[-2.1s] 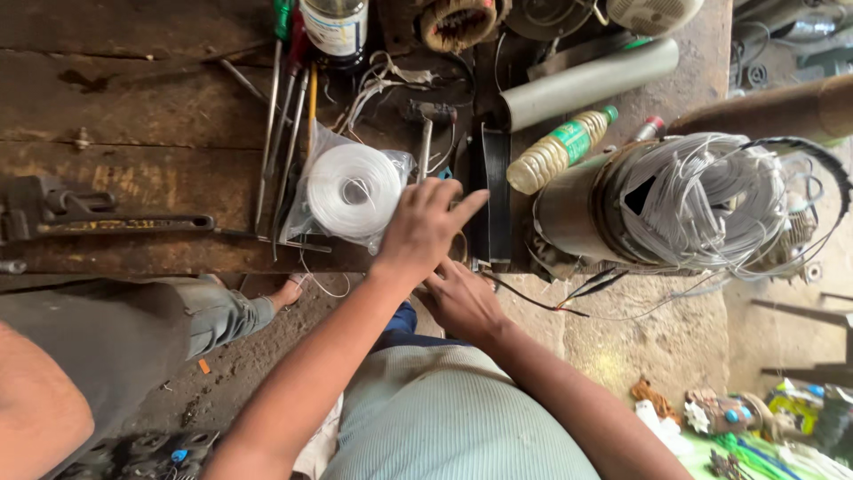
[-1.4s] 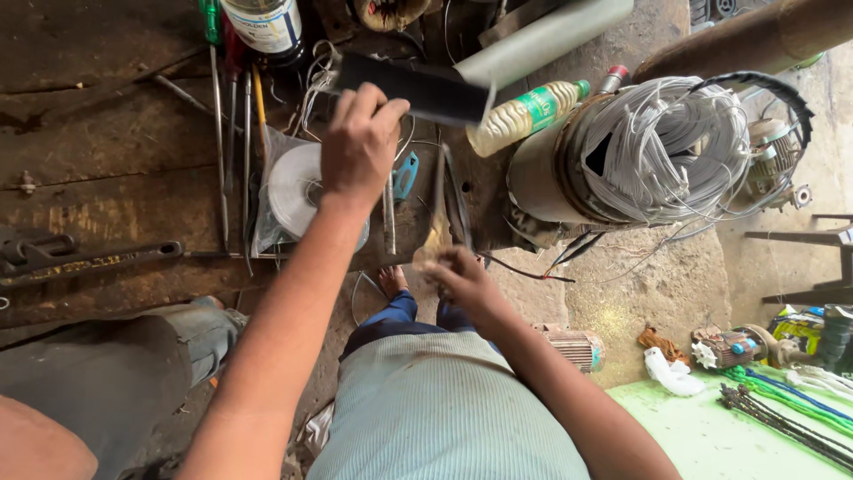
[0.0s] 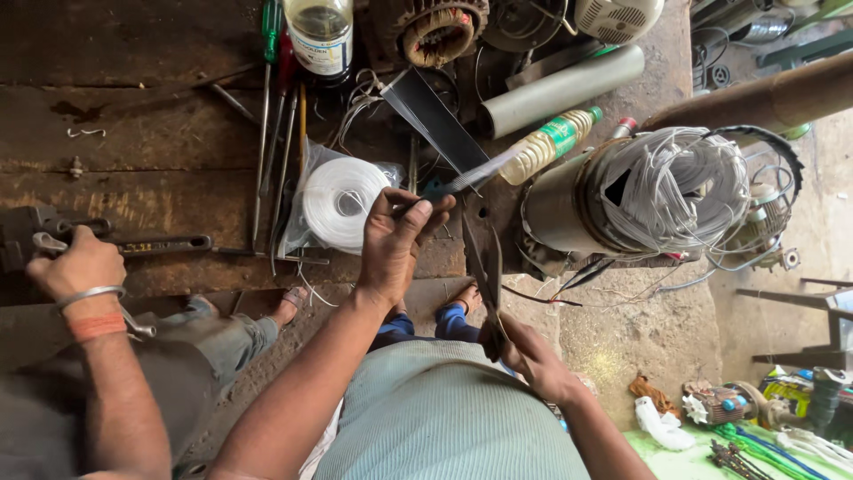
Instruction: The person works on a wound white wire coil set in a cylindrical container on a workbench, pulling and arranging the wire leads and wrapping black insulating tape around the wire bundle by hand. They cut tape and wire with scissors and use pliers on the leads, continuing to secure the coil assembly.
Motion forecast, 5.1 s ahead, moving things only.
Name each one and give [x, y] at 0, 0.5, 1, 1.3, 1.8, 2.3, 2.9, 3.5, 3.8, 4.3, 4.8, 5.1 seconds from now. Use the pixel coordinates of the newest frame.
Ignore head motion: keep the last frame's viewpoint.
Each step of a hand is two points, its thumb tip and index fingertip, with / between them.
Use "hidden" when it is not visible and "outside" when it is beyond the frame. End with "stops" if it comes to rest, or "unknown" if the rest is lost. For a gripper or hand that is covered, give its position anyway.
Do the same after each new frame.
brass-handled scissors: [489, 287] [483, 263] [488, 269] [484, 269] [467, 260] [465, 235] stops
black tape strip: [446, 189] [441, 201] [441, 212] [439, 215] [409, 214] [427, 259] [572, 344] [678, 375] [703, 389] [714, 413] [724, 416] [728, 425]
left hand: [425, 208]/[417, 202] [419, 210]/[415, 204] [444, 213]/[434, 210] [443, 214]/[433, 213] [423, 212]/[422, 213] [437, 267]/[433, 267] [561, 356]/[561, 344] [696, 395]/[684, 382] [731, 419]/[712, 402] [743, 440]/[717, 428] [750, 446]/[735, 435] [758, 452]/[741, 433]
right hand: [504, 351]/[489, 345] [469, 315]/[467, 314] [470, 319]/[467, 319] [463, 313]/[463, 316] [450, 298]/[452, 316] [466, 251]/[463, 238] [620, 345]/[615, 328] [704, 391]/[700, 374] [719, 404]/[719, 390] [737, 427]/[735, 414] [750, 430]/[743, 416] [753, 431]/[755, 417]

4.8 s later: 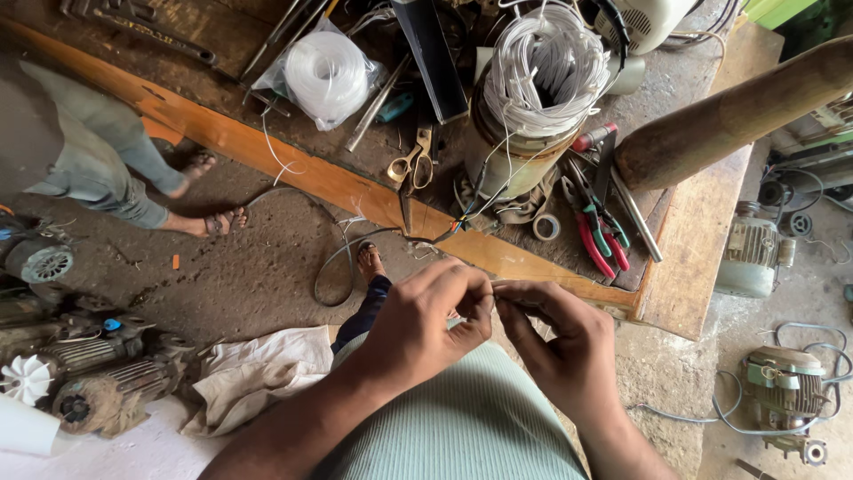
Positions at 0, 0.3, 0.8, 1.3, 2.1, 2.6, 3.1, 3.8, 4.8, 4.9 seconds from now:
black tape strip: [493, 293] [495, 306] [530, 286] [535, 288] [482, 277] [517, 246] [511, 273] [584, 252] [422, 282] [416, 281]
black cable with coloured leads: [448, 232] [448, 232] [448, 232] [448, 232] [448, 232] [448, 229] [401, 286] [421, 292] stops
left hand: [489, 306]/[480, 289] [496, 319]/[486, 287] [471, 271]/[463, 261] [525, 310]/[520, 292] [481, 288]/[473, 286] [457, 232]/[450, 206] [402, 298]/[380, 292] [386, 313]/[408, 302] [351, 280]/[371, 249] [346, 273]/[366, 251]
right hand: [506, 307]/[503, 287] [510, 314]/[516, 297] [581, 305]/[574, 304] [539, 319]/[537, 304] [493, 293]/[499, 281] [527, 258]/[526, 243] [566, 252]/[555, 256] [638, 253]/[617, 226] [404, 290]/[403, 281] [401, 291]/[399, 282]

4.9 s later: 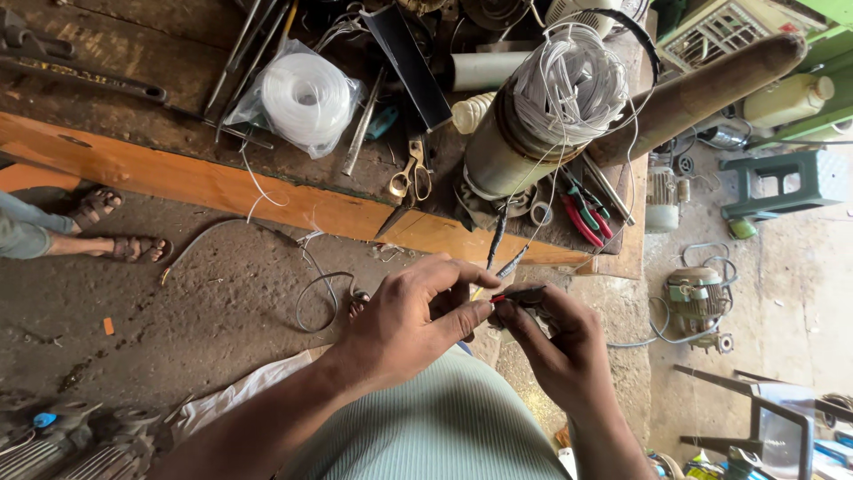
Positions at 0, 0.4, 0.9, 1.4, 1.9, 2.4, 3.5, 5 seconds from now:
black tape strip: [520, 299] [498, 312] [503, 372] [505, 270] [521, 296] [515, 321] [512, 313] [510, 300]
black cable with coloured leads: [490, 300] [489, 303] [484, 315] [505, 306] [507, 304] [498, 318] [495, 311] [524, 313]
left hand: [487, 310]/[491, 285] [481, 315]/[490, 297] [483, 331]/[491, 305] [499, 331]/[492, 298] [500, 319]/[502, 298] [491, 328]/[501, 307] [498, 324]/[506, 318] [493, 330]/[498, 294]
right hand: [509, 311]/[500, 303] [528, 311]/[526, 296] [504, 326]/[516, 337] [517, 271]/[515, 264] [550, 294]/[543, 257] [518, 319]/[508, 334] [523, 308]/[537, 298] [542, 288]/[539, 273]

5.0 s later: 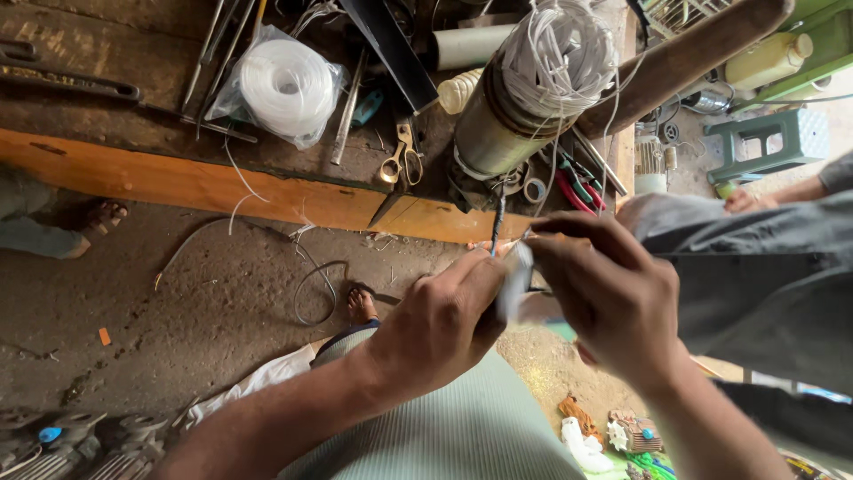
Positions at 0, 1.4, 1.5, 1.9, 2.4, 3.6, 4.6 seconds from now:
black tape strip: [516, 277] [506, 247] [506, 258] [530, 338] [496, 250] [520, 259] [510, 286]
black cable with coloured leads: [530, 289] [511, 280] [509, 287] [512, 291] [510, 284] [530, 284] [500, 287]
left hand: [500, 308]/[502, 272] [507, 295]/[503, 276] [502, 306]/[501, 289] [504, 302]/[505, 279] [511, 295]/[503, 273] [501, 306]/[513, 276] [503, 307]/[511, 294]
right hand: [547, 263]/[543, 248] [539, 252]/[536, 227] [547, 282]/[543, 261] [524, 286]/[545, 256] [548, 260]/[543, 226] [528, 239]/[527, 222] [518, 292]/[508, 298]

